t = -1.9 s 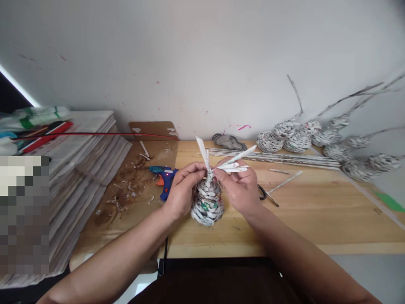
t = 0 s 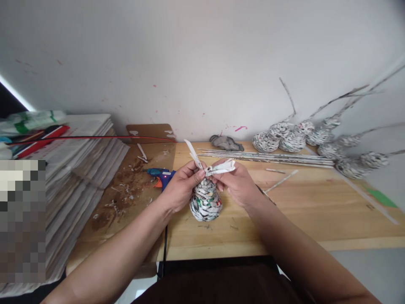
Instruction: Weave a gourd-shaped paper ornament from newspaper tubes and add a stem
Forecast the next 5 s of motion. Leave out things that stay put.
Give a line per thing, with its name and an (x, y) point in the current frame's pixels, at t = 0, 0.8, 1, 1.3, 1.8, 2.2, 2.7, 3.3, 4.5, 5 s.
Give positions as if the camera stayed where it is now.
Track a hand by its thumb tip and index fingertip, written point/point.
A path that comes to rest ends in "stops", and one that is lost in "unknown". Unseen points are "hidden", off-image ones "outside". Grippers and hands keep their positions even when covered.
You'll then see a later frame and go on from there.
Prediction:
woven newspaper gourd with loose tube ends: (205, 201) (201, 189) (200, 185) (198, 184) (193, 183) (194, 181) (194, 184) (199, 182) (204, 193) (201, 200)
black-handled scissors: (261, 191) (242, 189) (243, 188) (244, 186) (217, 198) (217, 199) (214, 196) (243, 183) (252, 185) (252, 185)
long rolled newspaper tube: (280, 182) (280, 182) (295, 191) (339, 243) (295, 223) stops
left hand: (210, 174)/(207, 171) (193, 174)/(191, 174) (190, 173)/(189, 173) (187, 171)/(182, 169) (185, 164)/(181, 159) (188, 161)/(183, 158) (192, 164)/(187, 160) (195, 166)/(190, 163) (201, 174)/(199, 172) (203, 178)/(199, 175)
right hand: (211, 172)/(213, 172) (252, 188)/(257, 197) (249, 195)/(257, 198) (242, 195)/(245, 195) (206, 210)/(223, 202) (203, 208)/(221, 203) (202, 202)/(216, 204) (241, 179)/(240, 178) (202, 170)/(206, 172) (202, 174)/(207, 177)

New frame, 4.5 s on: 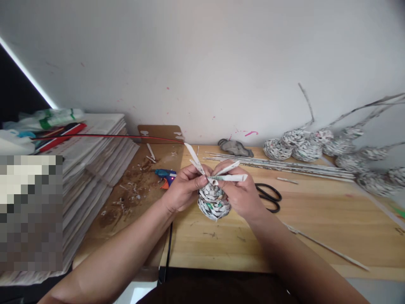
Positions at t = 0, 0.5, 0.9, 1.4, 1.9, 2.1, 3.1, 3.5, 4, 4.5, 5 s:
woven newspaper gourd with loose tube ends: (213, 200) (209, 208) (209, 212) (209, 212) (210, 201) (215, 200) (219, 199) (218, 205) (217, 205) (216, 206) (217, 201)
left hand: (211, 180)/(208, 177) (213, 185)/(208, 181) (215, 190)/(208, 185) (216, 187)/(214, 179) (211, 174)/(205, 172) (210, 175)/(207, 173) (211, 173)/(208, 172) (211, 172)/(208, 173) (210, 171)/(207, 172) (207, 166)/(206, 170) (197, 161)/(195, 178)
right hand: (212, 176)/(215, 178) (212, 180)/(216, 183) (213, 185)/(217, 184) (212, 182)/(218, 178) (208, 179)/(211, 177) (212, 176)/(213, 179) (216, 171)/(217, 174) (216, 171)/(218, 173) (214, 171)/(217, 174) (215, 170)/(217, 173) (218, 168)/(222, 173)

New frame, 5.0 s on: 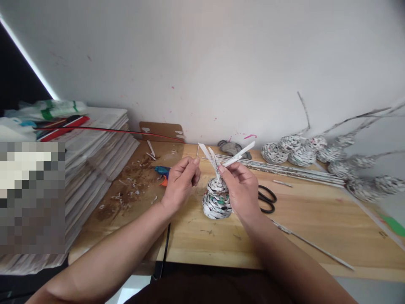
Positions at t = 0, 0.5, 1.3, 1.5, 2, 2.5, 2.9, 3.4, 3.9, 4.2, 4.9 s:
woven newspaper gourd with loose tube ends: (216, 198) (217, 196) (219, 195) (218, 196) (216, 199) (214, 200) (211, 201) (209, 201) (210, 194) stops
left hand: (199, 159)/(196, 176) (213, 171)/(210, 169) (213, 168)/(201, 177) (214, 171)/(206, 171) (213, 171)/(207, 173) (215, 178)/(209, 174) (213, 171)/(211, 172) (213, 172)/(209, 176) (213, 171)/(210, 172) (211, 173)/(210, 173) (214, 176)/(211, 171)
right hand: (219, 167)/(222, 172) (218, 171)/(221, 174) (222, 165)/(225, 171) (220, 170)/(222, 173) (214, 173)/(217, 176) (212, 179)/(214, 180) (213, 175)/(215, 177) (213, 176)/(213, 178) (213, 177)/(212, 172) (213, 176)/(213, 172) (218, 175)/(215, 172)

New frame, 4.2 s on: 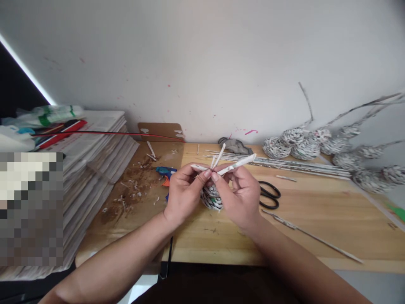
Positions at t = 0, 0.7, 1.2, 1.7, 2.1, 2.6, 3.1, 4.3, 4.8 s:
woven newspaper gourd with loose tube ends: (211, 194) (214, 193) (211, 181) (213, 188) (194, 161) (201, 164) (209, 175) (210, 181) (211, 182)
left hand: (212, 171)/(211, 172) (215, 174)/(212, 169) (214, 178)/(210, 167) (218, 180)/(212, 158) (212, 175)/(218, 170) (213, 178)/(218, 173) (213, 177)/(214, 173) (209, 169)/(206, 168) (210, 170)/(207, 169)
right hand: (214, 175)/(214, 171) (219, 174)/(216, 170) (221, 177)/(218, 173) (221, 174)/(219, 173) (221, 175)/(219, 173) (218, 179)/(217, 176) (216, 176)/(217, 176) (218, 170)/(214, 167) (219, 168)/(219, 173)

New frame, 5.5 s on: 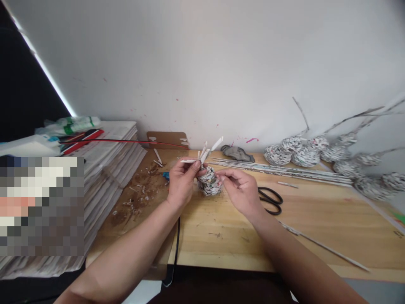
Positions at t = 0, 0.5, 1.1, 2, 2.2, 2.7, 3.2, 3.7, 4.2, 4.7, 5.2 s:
long rolled newspaper tube: (318, 242) (318, 242) (304, 232) (316, 203) stops
left hand: (203, 161)/(197, 163) (201, 161)/(194, 161) (201, 161)/(195, 161) (204, 165)/(200, 164) (204, 165)/(200, 163) (207, 166)/(203, 164) (206, 167)/(203, 166) (208, 168)/(201, 165) (208, 167)/(205, 166) stops
right hand: (220, 176)/(215, 174) (245, 176)/(248, 184) (300, 226)/(303, 232) (206, 162)/(208, 166) (207, 162)/(209, 163) (209, 162)/(211, 163) (211, 165)/(211, 166) (210, 162)/(211, 165) (211, 166)/(211, 167) (210, 164)/(211, 167) (210, 168)/(208, 167)

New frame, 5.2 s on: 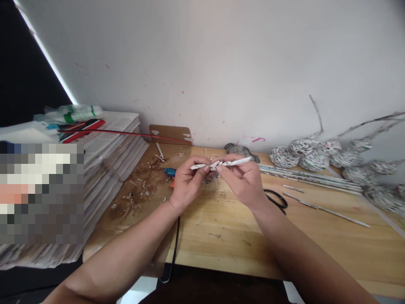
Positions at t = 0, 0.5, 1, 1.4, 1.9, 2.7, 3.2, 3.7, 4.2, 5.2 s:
woven newspaper gourd with loose tube ends: (212, 171) (213, 169) (209, 160) (222, 186) (222, 183) (223, 181) (226, 184) (227, 189) (222, 187) (213, 177)
black-handled scissors: (273, 199) (273, 199) (263, 197) (256, 196) (245, 198) (235, 197) (238, 200) (253, 206) (265, 191) (276, 200)
left hand: (211, 166)/(210, 166) (212, 169)/(211, 168) (209, 168)/(213, 169) (212, 172)/(211, 170) (211, 172)/(211, 172) (214, 174)/(213, 173) (220, 179)/(220, 178) (225, 186)/(225, 185) (216, 172)/(214, 171) (214, 170)/(212, 170)
right hand: (215, 167)/(213, 166) (217, 167)/(223, 175) (274, 203)/(273, 202) (267, 208)/(268, 206) (246, 211)/(254, 205) (229, 205)/(240, 205) (229, 206)/(241, 207) (245, 210)/(254, 215) (258, 189)/(256, 186) (218, 166)/(220, 168)

